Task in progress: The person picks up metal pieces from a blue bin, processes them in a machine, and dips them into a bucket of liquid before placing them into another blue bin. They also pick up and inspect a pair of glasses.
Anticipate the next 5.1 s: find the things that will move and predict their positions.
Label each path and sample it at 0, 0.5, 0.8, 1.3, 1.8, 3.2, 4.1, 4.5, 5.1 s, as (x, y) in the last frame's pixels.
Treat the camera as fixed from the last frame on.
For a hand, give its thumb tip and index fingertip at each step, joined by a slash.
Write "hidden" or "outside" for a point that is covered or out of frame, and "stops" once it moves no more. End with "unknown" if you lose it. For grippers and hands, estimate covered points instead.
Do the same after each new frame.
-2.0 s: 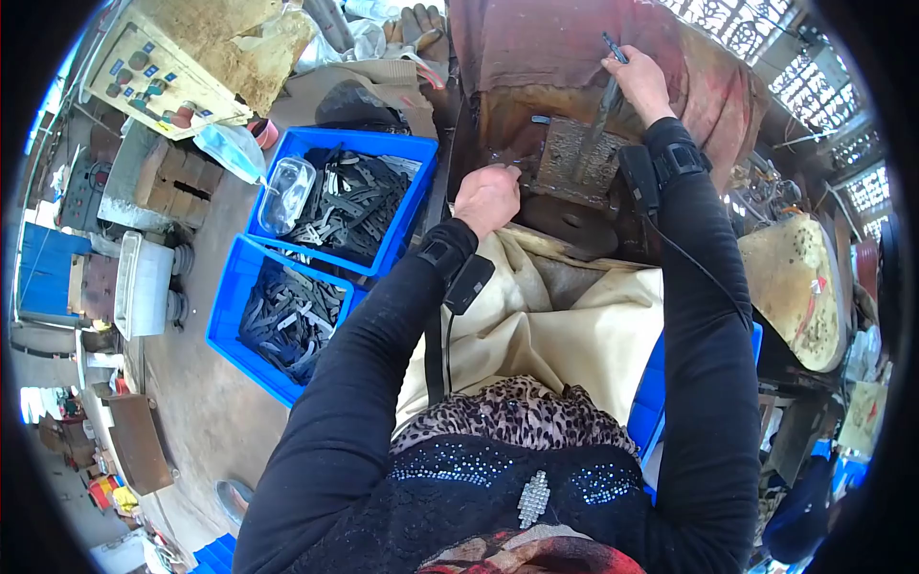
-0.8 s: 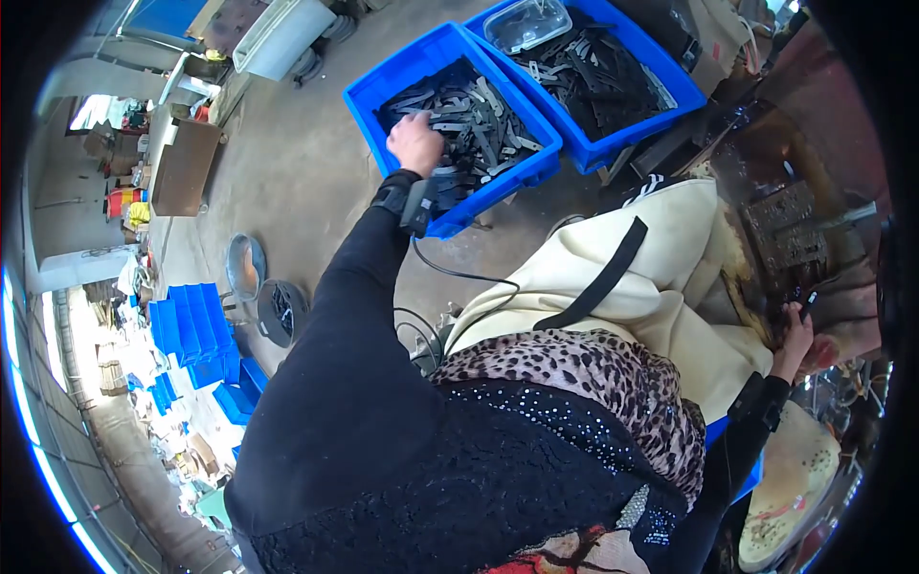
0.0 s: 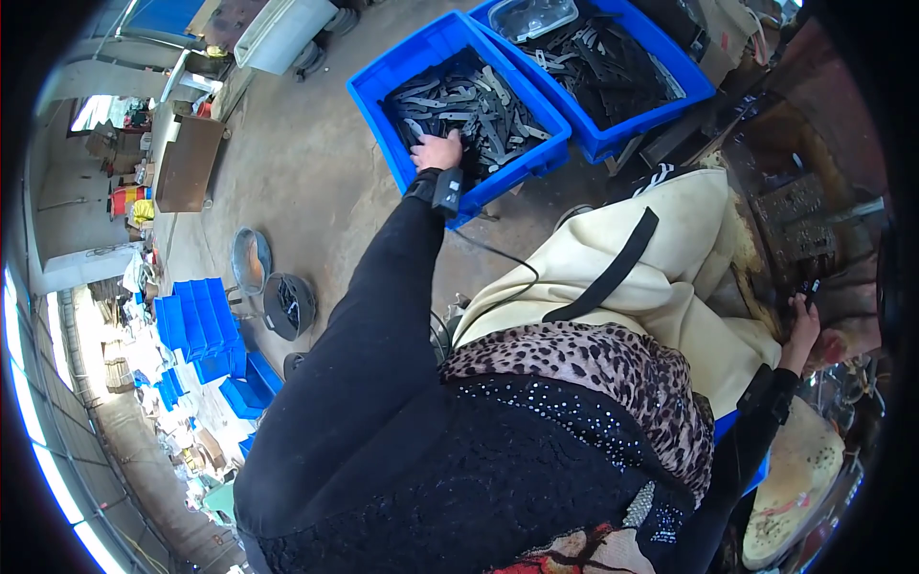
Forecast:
bunch of dark metal blades: (811, 294) (808, 290) (808, 293) (808, 294) (804, 291) (839, 282) hidden hidden hidden
left hand: (452, 136)/(426, 140) (528, 143)/(493, 130) (491, 116)/(490, 113) (485, 130)/(491, 121) (480, 109)/(477, 106) (749, 188)/(751, 193) (744, 203)/(742, 205) stops
right hand: (798, 295)/(799, 293) (795, 292)/(795, 289) (796, 293)/(795, 291) (796, 293)/(795, 290) (789, 294)/(788, 290) (829, 270)/(826, 279) unknown

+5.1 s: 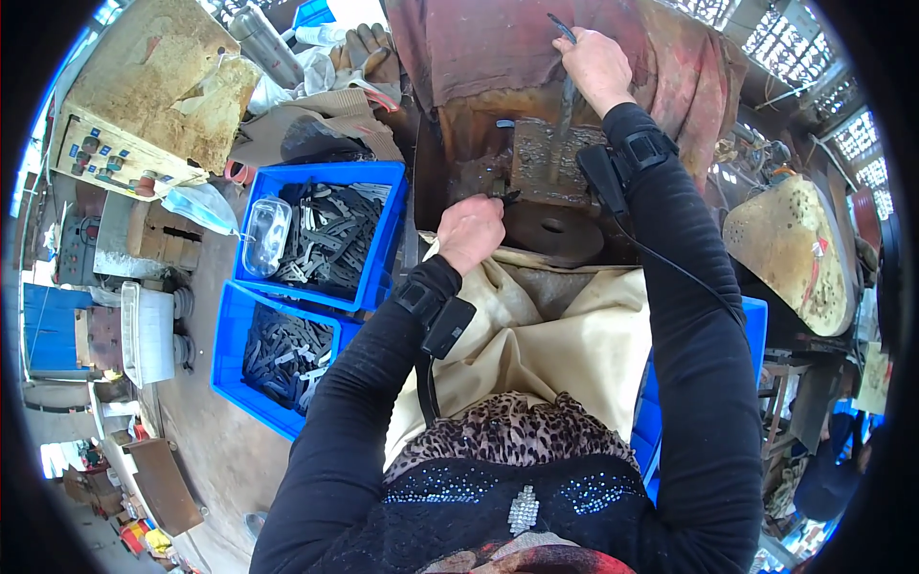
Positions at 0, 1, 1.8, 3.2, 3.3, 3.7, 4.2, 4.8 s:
bunch of dark metal blades: (564, 32) (591, 104) (571, 309) (597, 249) (594, 252) (610, 258) (610, 251) (560, 331)
hinged metal clamp plate with lever handle: (554, 158) (558, 174) (566, 226) (564, 238) (564, 238) (564, 238) (564, 238) (565, 222)
flat dark metal blade: (510, 197) (472, 156) hidden hidden hidden (560, 225) (519, 157) (532, 186)
left hand: (492, 219)/(497, 219) (468, 190)/(480, 173) (493, 190)/(491, 193) (550, 260)/(539, 256) (546, 233)/(539, 225) (548, 201)/(549, 209) (492, 181)/(499, 129) (502, 187)/(523, 182)
right hand: (558, 41)/(569, 43) (572, 105)/(586, 102) (553, 319)/(554, 301) (590, 235)/(588, 224) (585, 242)/(579, 229) (606, 237)/(597, 224) (594, 267)/(590, 255) (546, 337)/(552, 317)

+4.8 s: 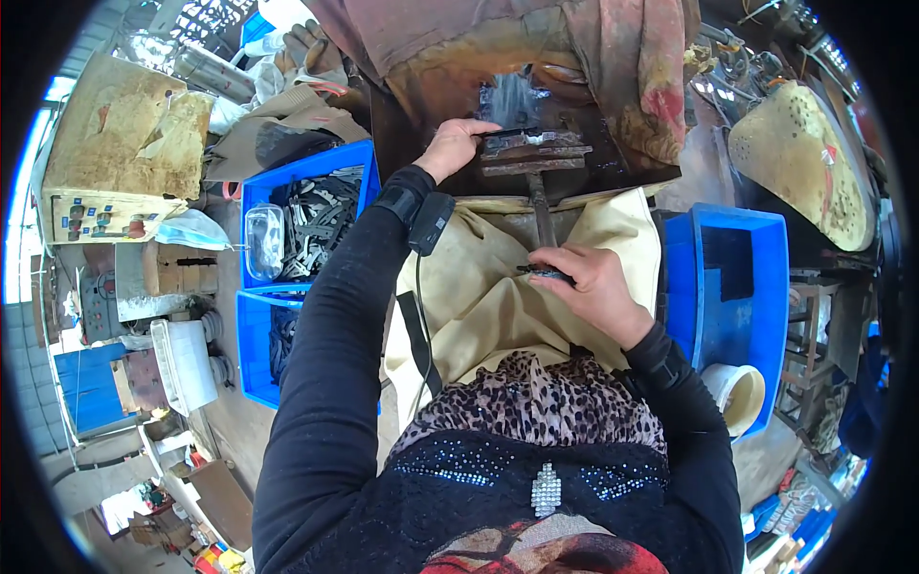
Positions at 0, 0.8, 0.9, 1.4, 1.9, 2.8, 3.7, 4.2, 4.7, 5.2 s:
bunch of dark metal blades: (550, 273) (539, 275) (540, 270) (512, 11) outside (601, 123) (594, 127) stops
hinged metal clamp plate with lever handle: (533, 158) (530, 158) (529, 156) (513, 113) (517, 99) stops
left hand: (474, 139)/(495, 129) (471, 141)/(493, 131) (461, 141)/(479, 125) (450, 152)/(449, 135) (453, 151)/(452, 145) stops
right hand: (537, 282)/(539, 260) (544, 278)/(540, 255) (544, 269)/(538, 247) (500, 24)/(516, 15) outside (596, 141)/(601, 146) stops

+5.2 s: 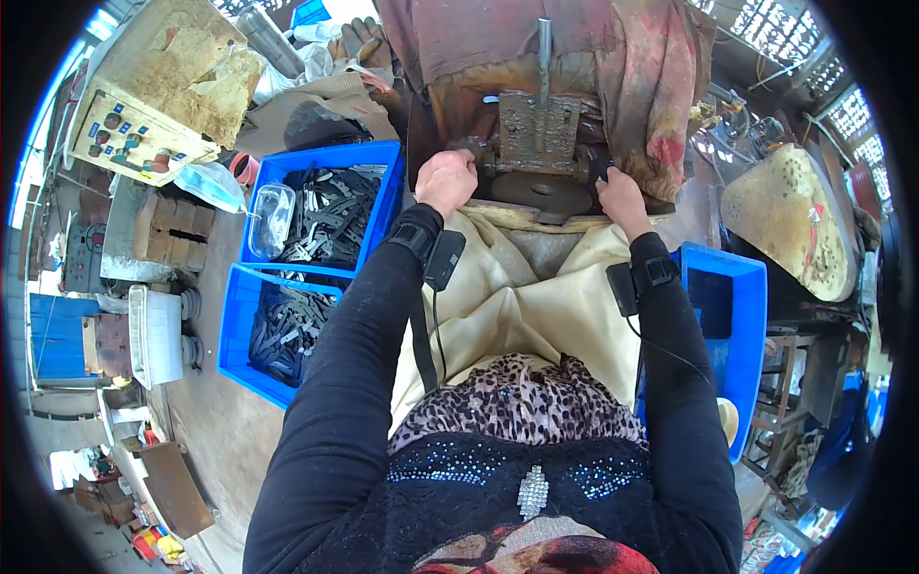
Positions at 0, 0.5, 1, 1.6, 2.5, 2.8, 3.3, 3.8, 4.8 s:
bunch of dark metal blades: (600, 168) (600, 169) (600, 169) (600, 169) (599, 169) (600, 170) (575, 25) (562, 1) outside
left hand: (471, 163)/(470, 163) (472, 163)/(471, 161) (471, 164)/(470, 161) (472, 164)/(470, 163) (472, 165)/(472, 161) (474, 165)/(473, 162) (476, 168)/(475, 167) (495, 176)/(488, 178) (349, 228)/(348, 224)
right hand: (598, 181)/(607, 183) (598, 181)/(608, 183) (598, 182)/(607, 183) (598, 182)/(607, 183) (598, 182)/(608, 182) (597, 181)/(605, 185) (560, 32)/(576, 27) (548, 11)/(565, 8) (561, 8)/(573, 7)

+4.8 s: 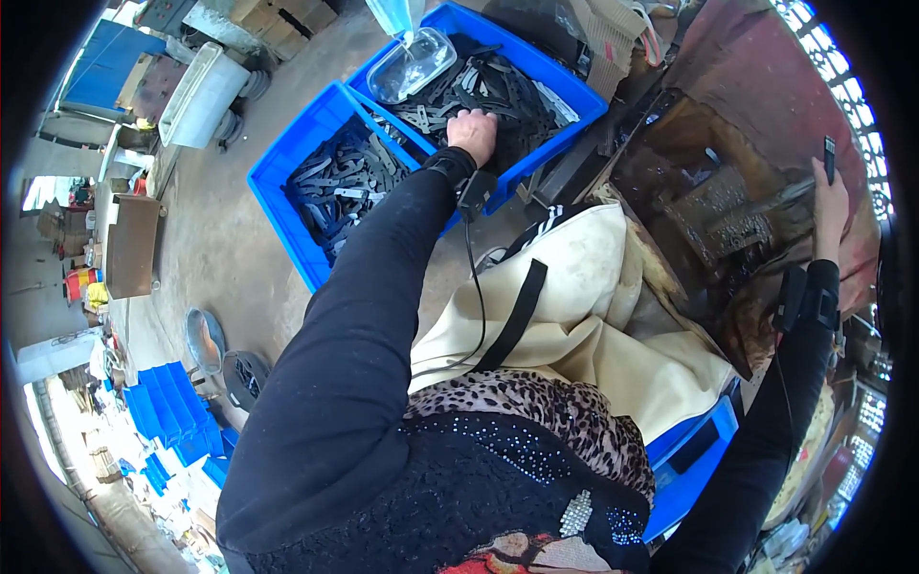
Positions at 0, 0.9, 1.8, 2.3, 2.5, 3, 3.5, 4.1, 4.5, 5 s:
bunch of dark metal blades: (829, 161) (818, 158) (665, 355) (728, 313) (728, 301) (734, 311) (657, 359) (639, 338) (758, 244) (810, 138)
hinged metal clamp plate with lever handle: (722, 218) (729, 221) (716, 282) (715, 288) (715, 288) (715, 288) (724, 293) (727, 303) (732, 282) (737, 257)
flat dark metal blade: hidden (643, 110) (695, 177) (715, 211) (730, 255) (724, 252) (693, 212) hidden hidden hidden
left hand: (487, 131)/(488, 126) (607, 132)/(634, 114) (658, 195)/(653, 194) (684, 215)/(671, 216) (705, 256)/(694, 251) (682, 269)/(722, 264) (668, 196)/(685, 200) (670, 198)/(686, 209) (655, 184)/(675, 171) (659, 204)/(665, 190)
right hand: (817, 157)/(820, 161) (806, 156)/(811, 164) (658, 349)/(667, 340) (725, 308)/(726, 292) (727, 291)/(730, 281) (735, 299)/(737, 292) (638, 361)/(657, 339) (635, 355)/(655, 340) (742, 261)/(754, 259) (795, 144)/(791, 151)

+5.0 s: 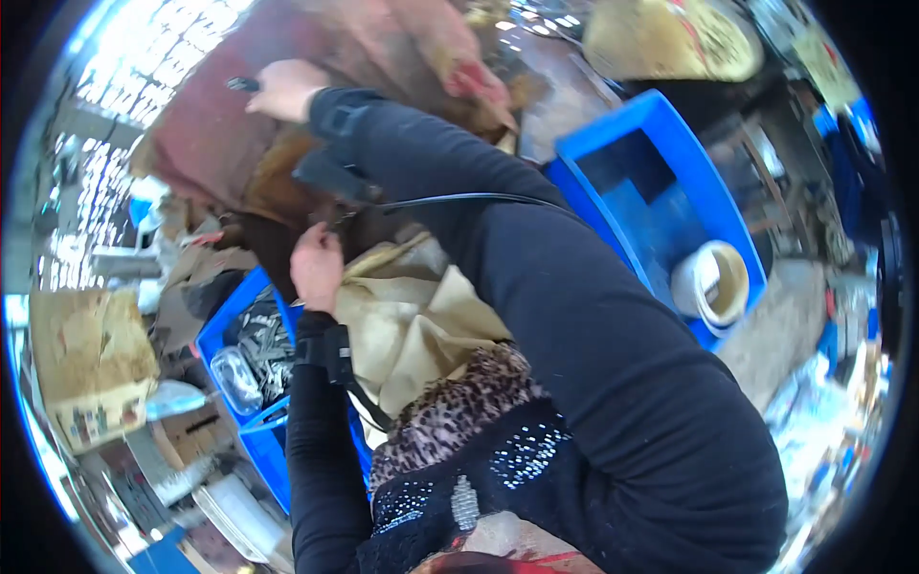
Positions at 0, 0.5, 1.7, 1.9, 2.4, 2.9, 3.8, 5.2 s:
bunch of dark metal blades: (246, 85) (270, 69) (507, 178) (515, 181) (652, 222) (645, 269) (709, 278) hidden
left hand: (331, 236)/(324, 225) (339, 234)/(332, 225) (500, 152)/(511, 155) (516, 161)/(525, 161) (400, 151)/(384, 133) (379, 181)/(359, 164) (377, 184)/(362, 171) (382, 205)/(373, 191)
right hand: (250, 109)/(269, 97) (256, 88)/(273, 90) (515, 214)/(516, 182) (524, 212)/(527, 187) (651, 226)/(656, 227) (656, 268)/(657, 269) (713, 274)/(714, 287) (644, 197)/(642, 203)

